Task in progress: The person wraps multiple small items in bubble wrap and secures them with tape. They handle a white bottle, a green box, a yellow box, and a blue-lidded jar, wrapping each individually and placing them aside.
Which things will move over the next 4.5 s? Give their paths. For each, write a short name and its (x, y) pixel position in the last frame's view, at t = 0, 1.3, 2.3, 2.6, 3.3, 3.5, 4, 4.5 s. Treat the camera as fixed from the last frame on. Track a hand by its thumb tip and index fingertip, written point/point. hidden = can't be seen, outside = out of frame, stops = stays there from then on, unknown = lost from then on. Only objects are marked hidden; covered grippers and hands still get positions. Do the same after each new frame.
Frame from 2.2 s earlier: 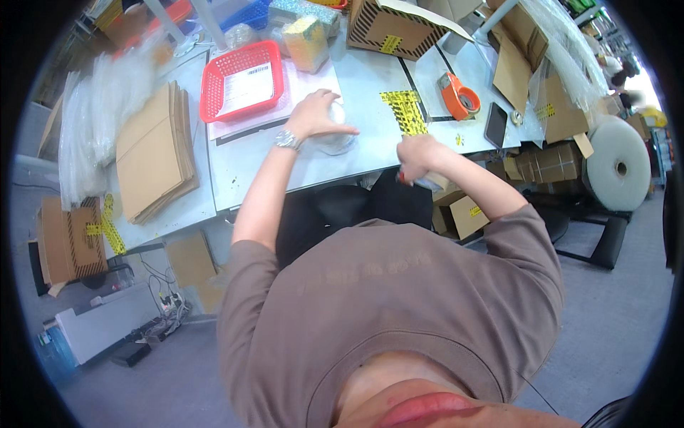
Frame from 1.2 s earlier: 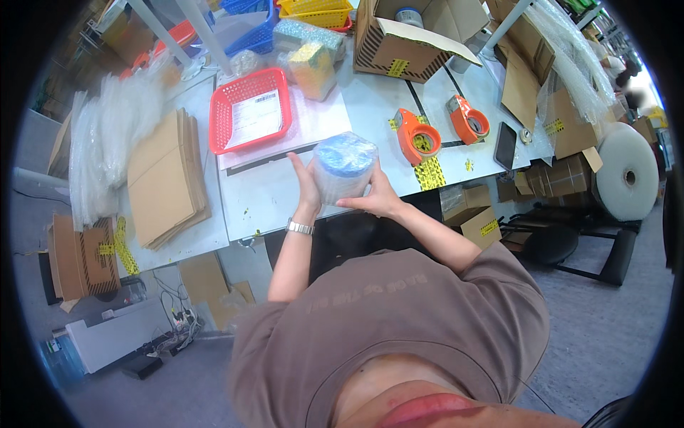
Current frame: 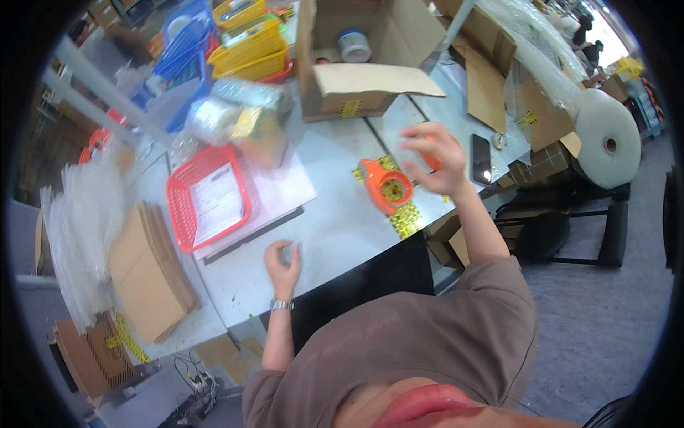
clear bubble wrap sheet: hidden (525, 108) (354, 221) (341, 224) (310, 192) (316, 193) (320, 194) (329, 194)
left hand: (295, 248)/(288, 246) (282, 248)/(277, 248) (348, 237)/(335, 190) (328, 234)/(296, 199) (283, 211)/(276, 196) (326, 239)/(315, 215) (333, 239)/(318, 211) (331, 239)/(315, 210)
right hand: (405, 161)/(404, 145) (540, 124)/(536, 124) (388, 268)/(370, 250) (346, 188)/(344, 182) (295, 106)/(301, 101) (296, 137)/(309, 113) (316, 267)/(289, 249) (304, 298)/(287, 289)

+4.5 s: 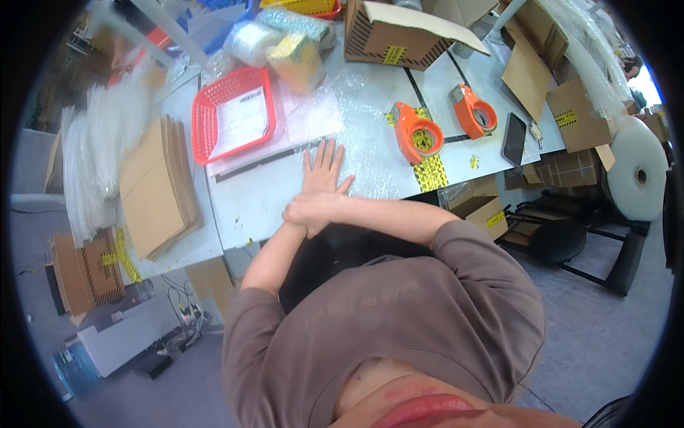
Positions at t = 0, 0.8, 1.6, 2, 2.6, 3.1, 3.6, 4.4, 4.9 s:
clear bubble wrap sheet: (358, 137) (358, 137) (358, 137) (358, 137) (339, 147) (327, 120) (340, 129) (343, 130) (348, 140)
white jar with blue lid: (407, 3) (406, 4) outside (468, 89) (376, 148) (376, 150) (358, 146) (345, 166) (348, 177)
left hand: (351, 179)/(341, 146) (353, 186)/(341, 152) (353, 185)/(342, 151) (349, 170)/(340, 147) (329, 124)/(336, 114) (270, 52)/(266, 56) (338, 211)/(318, 153) (340, 198)/(315, 152) (354, 182)/(350, 150)
right hand: (310, 233)/(295, 220) outside outside (490, 96)/(477, 77) (403, 148)/(369, 142) (401, 152)/(370, 147) (365, 178)/(368, 128) (360, 192)/(355, 136) (373, 213)/(365, 205)

